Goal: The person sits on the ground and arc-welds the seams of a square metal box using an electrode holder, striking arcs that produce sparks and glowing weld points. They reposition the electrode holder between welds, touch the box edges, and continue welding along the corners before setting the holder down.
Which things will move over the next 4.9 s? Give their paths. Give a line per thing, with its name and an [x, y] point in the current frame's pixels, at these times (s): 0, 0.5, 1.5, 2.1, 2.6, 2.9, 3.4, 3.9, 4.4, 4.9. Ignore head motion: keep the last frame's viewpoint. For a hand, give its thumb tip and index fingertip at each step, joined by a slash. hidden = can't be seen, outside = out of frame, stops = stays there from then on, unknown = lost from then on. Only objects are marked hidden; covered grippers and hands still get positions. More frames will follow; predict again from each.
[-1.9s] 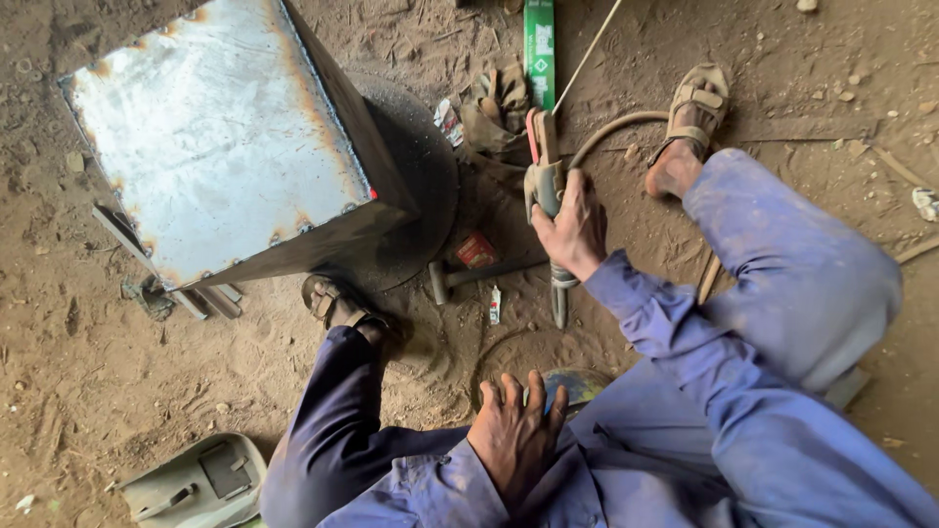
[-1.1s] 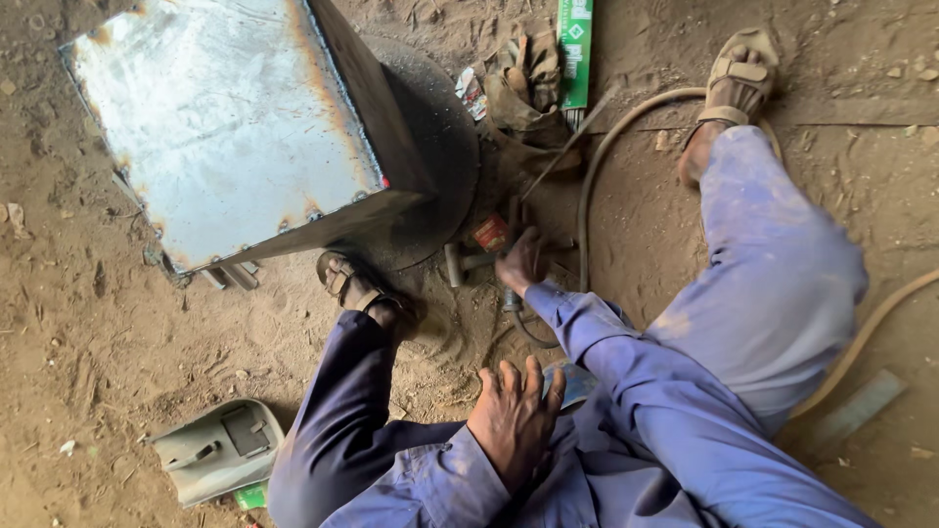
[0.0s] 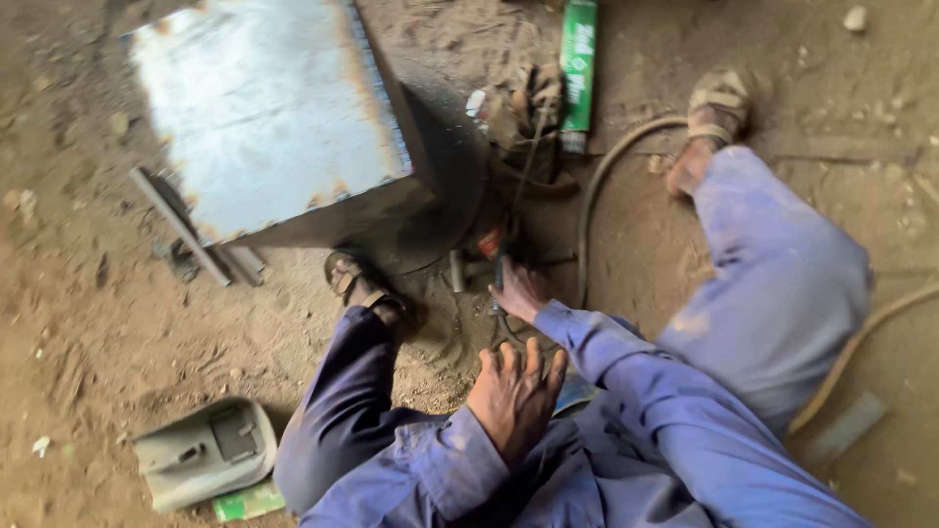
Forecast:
electrode holder with red jaws: [503, 261] [500, 271] [498, 247] [498, 247] [498, 247] [508, 263] [503, 266] [494, 247] [546, 183] [560, 191]
square metal box with welded top: [271, 120] [271, 120] [295, 129] [295, 146] [292, 149] [279, 148] [290, 144] stops
thin welding electrode rod: [534, 150] [536, 148] [536, 148] [536, 148] [536, 148] [536, 148] [529, 152] [509, 100] hidden hidden
left hand: [544, 396]/[559, 345] [395, 330]/[364, 247] [376, 316]/[362, 275] [203, 216]/[199, 208] [277, 283]/[267, 286] [240, 299]/[212, 285] [359, 405]/[368, 314] [515, 387]/[514, 361] [567, 367]/[567, 345] [577, 314]/[576, 299]
right hand: [484, 285]/[499, 252] [469, 236]/[477, 219] [438, 131]/[424, 68] [393, 276]/[417, 222] [417, 233]/[419, 177] [467, 237]/[479, 234] [464, 287]/[488, 281] [475, 272]/[487, 255] [552, 209]/[559, 180] [546, 194]/[557, 199]

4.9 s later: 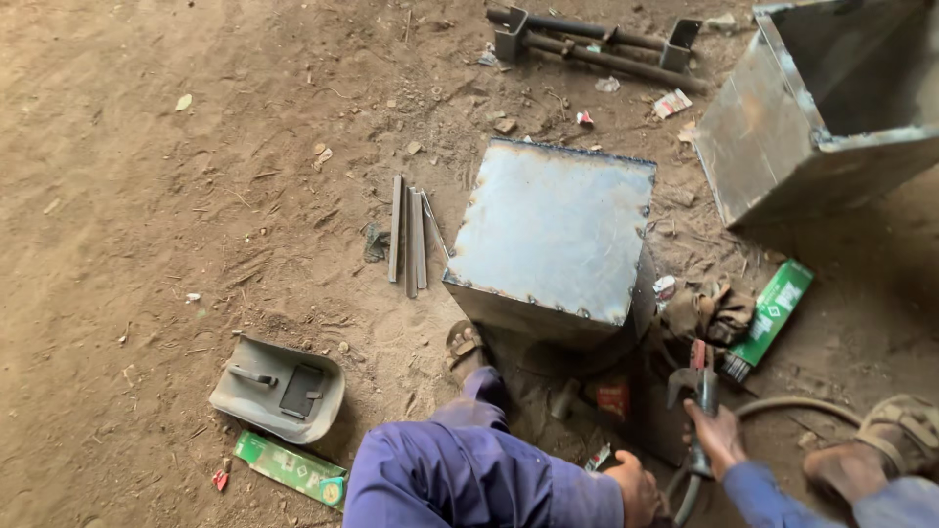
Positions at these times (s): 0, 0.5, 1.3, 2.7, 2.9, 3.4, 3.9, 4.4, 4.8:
electrode holder with red jaws: [703, 393] [702, 393] outside [853, 483] [869, 487] [842, 496] [824, 485] [811, 471] [749, 423]
thin welding electrode rod: hidden hidden hidden [766, 304] [771, 319] [728, 319] [696, 305] [775, 321] [722, 320]
left hand: [640, 521]/[644, 505] outside [642, 344]/[637, 333] [786, 381]/[820, 356] [762, 377]/[825, 356] [739, 378]/[781, 362] [743, 385]/[761, 364] [695, 361]/[754, 312] outside/[601, 516]
right hand: [678, 387]/[684, 399] [686, 424]/[693, 427] outside outside/[828, 500] outside/[795, 468] outside/[779, 476] outside/[773, 471] [742, 500]/[773, 454] [686, 449]/[744, 422]

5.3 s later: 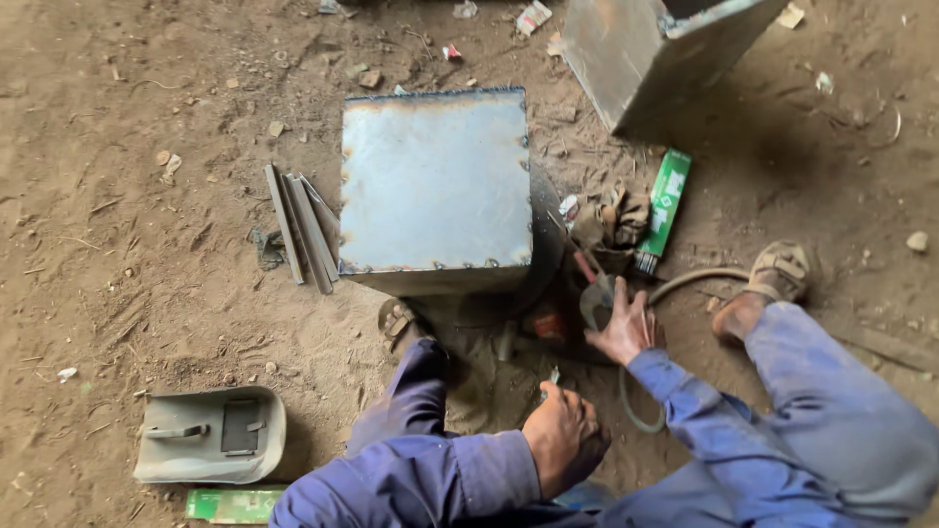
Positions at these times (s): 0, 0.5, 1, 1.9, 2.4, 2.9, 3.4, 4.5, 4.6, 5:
electrode holder with red jaws: [600, 296] [609, 283] [599, 300] [701, 241] [668, 273] [648, 264] stops
thin welding electrode rod: [562, 232] [573, 233] [559, 241] [612, 106] [584, 140] [571, 140] [569, 137] [577, 145] [575, 132] [573, 137]
left hand: [588, 452]/[593, 424] [602, 437]/[594, 424] [605, 415]/[600, 411] [647, 350]/[618, 267] [666, 379]/[634, 278] [644, 375]/[599, 283] unknown
right hand: [586, 334]/[620, 273] [595, 323]/[628, 264] [597, 340]/[611, 274] [655, 303]/[714, 226] [626, 331]/[699, 241] [609, 322]/[680, 231] stops

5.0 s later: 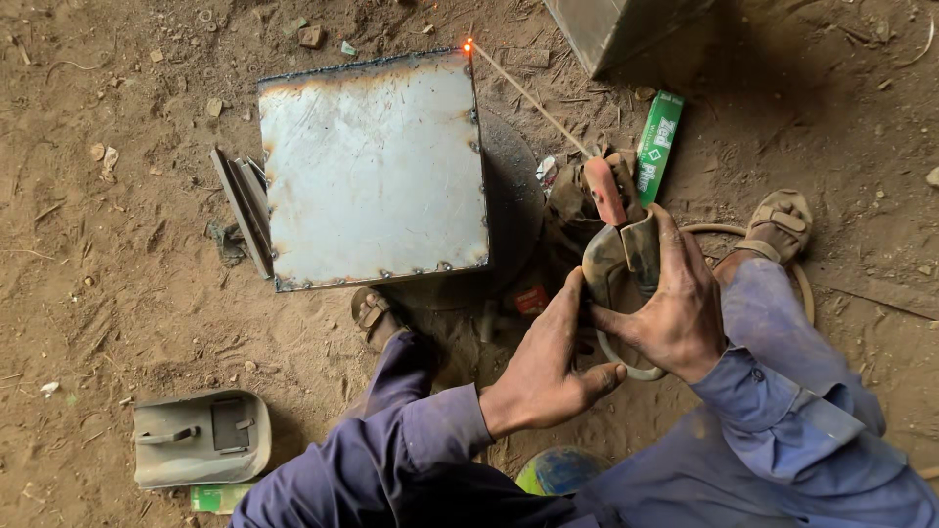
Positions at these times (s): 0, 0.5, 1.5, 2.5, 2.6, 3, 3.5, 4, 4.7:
right hand: [585, 306]/[656, 203] [582, 310]/[656, 203] [587, 306]/[659, 204] [582, 314]/[655, 206] [582, 312]/[655, 205] [582, 313]/[653, 203] [576, 319]/[632, 220] [582, 313]/[656, 207] [582, 316]/[656, 207]

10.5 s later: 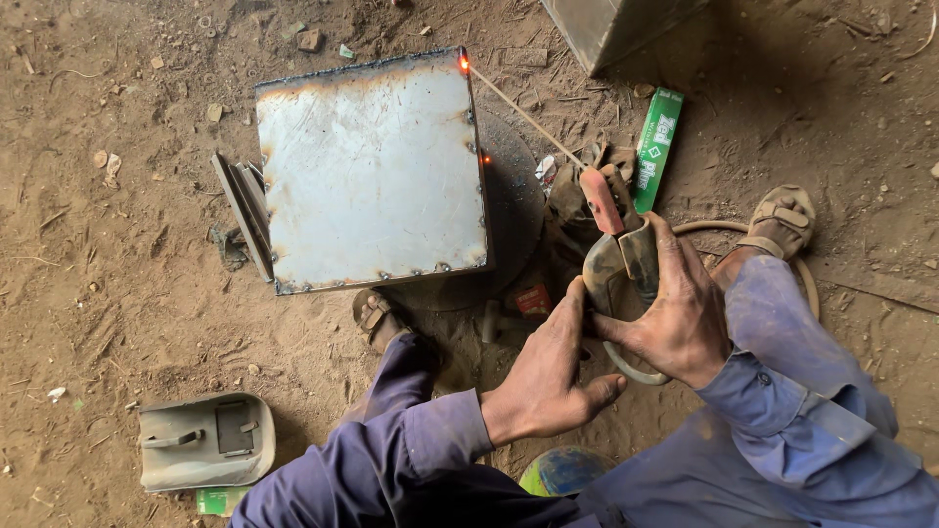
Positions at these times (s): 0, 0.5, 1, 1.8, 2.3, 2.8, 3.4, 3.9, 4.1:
thin welding electrode rod: [527, 117] [526, 119] [551, 139] [528, 121] stops

